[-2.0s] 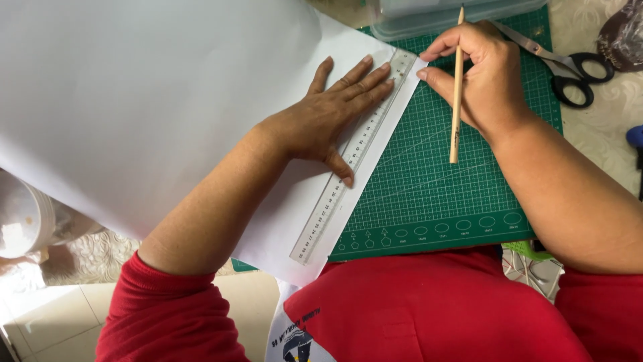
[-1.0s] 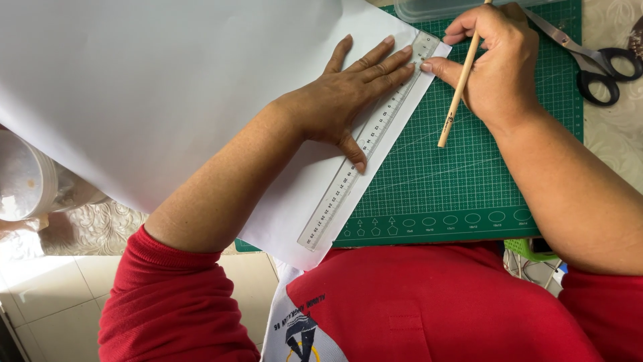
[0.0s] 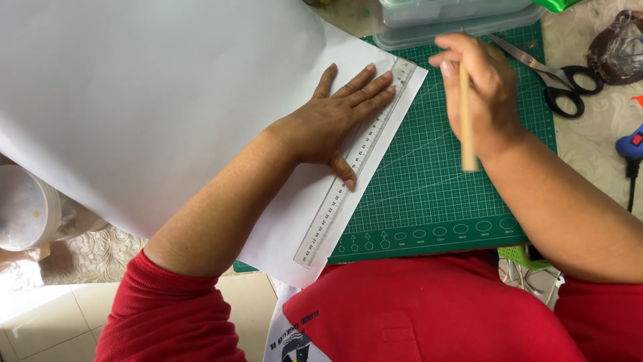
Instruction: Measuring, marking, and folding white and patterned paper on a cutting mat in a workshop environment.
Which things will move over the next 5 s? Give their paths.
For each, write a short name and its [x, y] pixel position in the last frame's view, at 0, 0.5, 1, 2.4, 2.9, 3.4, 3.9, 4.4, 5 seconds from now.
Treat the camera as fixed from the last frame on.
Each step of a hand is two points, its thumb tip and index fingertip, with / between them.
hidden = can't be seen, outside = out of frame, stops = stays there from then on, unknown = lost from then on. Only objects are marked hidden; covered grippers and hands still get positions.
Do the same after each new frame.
large white paper sheet: [181, 101] [181, 101] [181, 101] [181, 101] [181, 101] [181, 101] [181, 101] [181, 101] [173, 87]
wooden pencil: [466, 106] [514, 52] [499, 53] [413, 198] [389, 207] [492, 166] [431, 92] [400, 130] [401, 134]
left hand: [354, 194]/[394, 90] [352, 195]/[393, 90] [348, 200]/[393, 91] [349, 201]/[391, 90] [349, 198]/[392, 89] [351, 200]/[393, 89] [347, 189]/[363, 134] [346, 147]/[351, 124] [361, 48]/[359, 25]
right hand: [451, 60]/[439, 44] [444, 51]/[445, 56] [435, 53]/[437, 60] [357, 194]/[363, 194] [341, 220]/[352, 213] [412, 145]/[403, 141] [416, 93]/[421, 66] [380, 123]/[386, 107] [385, 127]/[388, 114]

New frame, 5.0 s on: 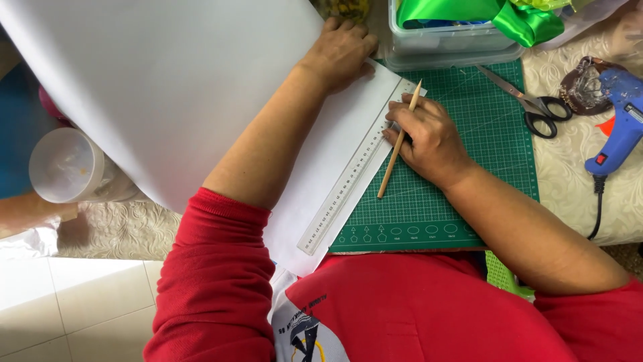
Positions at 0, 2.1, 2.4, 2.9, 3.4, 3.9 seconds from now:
large white paper sheet: [206, 85] hidden [186, 129] stops
clear plastic ruler: [359, 166] [345, 137] [354, 138] stops
wooden pencil: [400, 139] [378, 212] [385, 207] [395, 202] [434, 203] [438, 198]
right hand: [387, 132]/[391, 121] [361, 220]/[353, 205] [367, 212]/[366, 197] [381, 210]/[381, 192] [397, 233]/[420, 190] [400, 229]/[422, 188]

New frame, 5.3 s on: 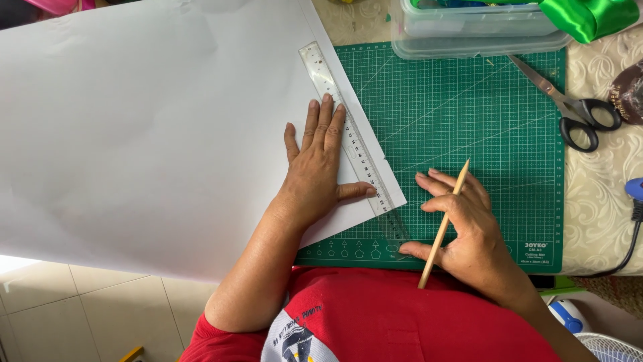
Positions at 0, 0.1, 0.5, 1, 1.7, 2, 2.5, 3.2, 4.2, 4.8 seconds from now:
large white paper sheet: [161, 137] [161, 137] [161, 137] [161, 137] [161, 137] [161, 137] [161, 137] [161, 137] [161, 137] [142, 147]
wooden pencil: [445, 223] [445, 223] [445, 223] [468, 118] [429, 108] [430, 126] [468, 225] [462, 117] [472, 123] [472, 123]
right hand: [398, 253]/[428, 213] [398, 253]/[428, 213] [410, 229]/[422, 204] [409, 120]/[396, 118] [379, 110]/[373, 114] [381, 124]/[377, 131] [413, 205]/[404, 208] [460, 139]/[495, 144] [424, 132]/[395, 121] [390, 146]/[379, 119]

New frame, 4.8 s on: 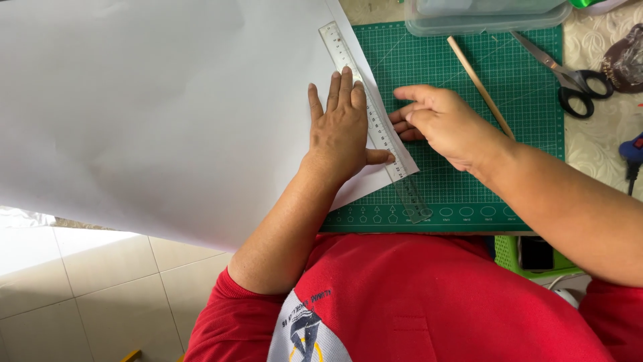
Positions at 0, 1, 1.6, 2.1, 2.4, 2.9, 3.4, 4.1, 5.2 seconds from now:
large white paper sheet: [177, 111] [167, 114] [169, 109] [170, 104] [167, 106] [166, 111] [166, 111] [174, 111] [201, 144]
clear plastic ruler: [374, 121] [375, 123] [373, 121] [375, 122] [375, 125] [372, 119] [374, 113] [367, 96] [382, 131]
left hand: [392, 162]/[356, 85] [391, 163]/[356, 84] [392, 163]/[357, 88] [393, 165]/[357, 89] [389, 162]/[356, 83] [394, 150]/[355, 72] [371, 223]/[352, 152] [360, 195]/[359, 156] [398, 161]/[379, 77]
right hand: [406, 114]/[394, 91] [361, 12]/outside [426, 153]/[408, 119] [404, 109]/[393, 81] [362, 23]/outside [398, 201]/[410, 172] [399, 190]/[402, 187] [416, 190]/[418, 182] [425, 202]/[419, 170]

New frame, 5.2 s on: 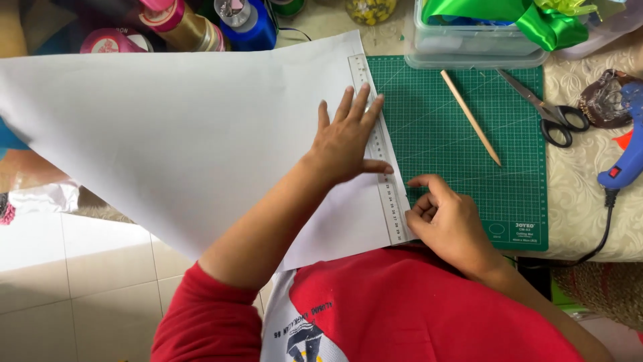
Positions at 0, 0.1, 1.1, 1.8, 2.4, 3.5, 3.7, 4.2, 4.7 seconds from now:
large white paper sheet: [216, 146] [217, 149] [227, 137] stops
clear plastic ruler: [379, 148] [379, 150] [370, 124] stops
left hand: [392, 176]/[378, 101] [395, 173]/[377, 91] [379, 146]/[351, 58] stops
right hand: [414, 214]/[411, 185] [417, 216]/[413, 188] [416, 213]/[414, 186] [417, 212]/[416, 188] [416, 213]/[414, 187] [414, 146]/[402, 119] [406, 128]/[395, 103] [390, 103]/[390, 84] [387, 102]/[387, 80]

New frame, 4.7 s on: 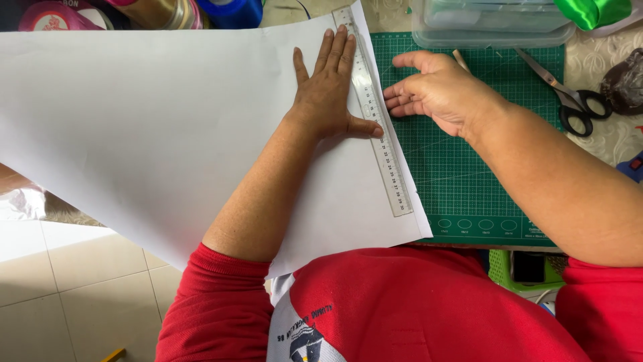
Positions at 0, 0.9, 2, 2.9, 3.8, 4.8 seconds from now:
large white paper sheet: [216, 129] [211, 140] [208, 140] [222, 154] [219, 162] [192, 144]
clear plastic ruler: [372, 111] [372, 115] [372, 116] [439, 122] [494, 106] [494, 106]
left hand: [383, 139]/[349, 36] [381, 141]/[349, 37] [382, 139]/[347, 36] [92, 248]/outside [66, 236]/[83, 182] [10, 188]/outside
right hand: [393, 89]/[392, 61] [363, 13]/outside [426, 187]/[408, 152] [476, 181]/[478, 156] [377, 111]/[384, 84] [385, 65]/outside

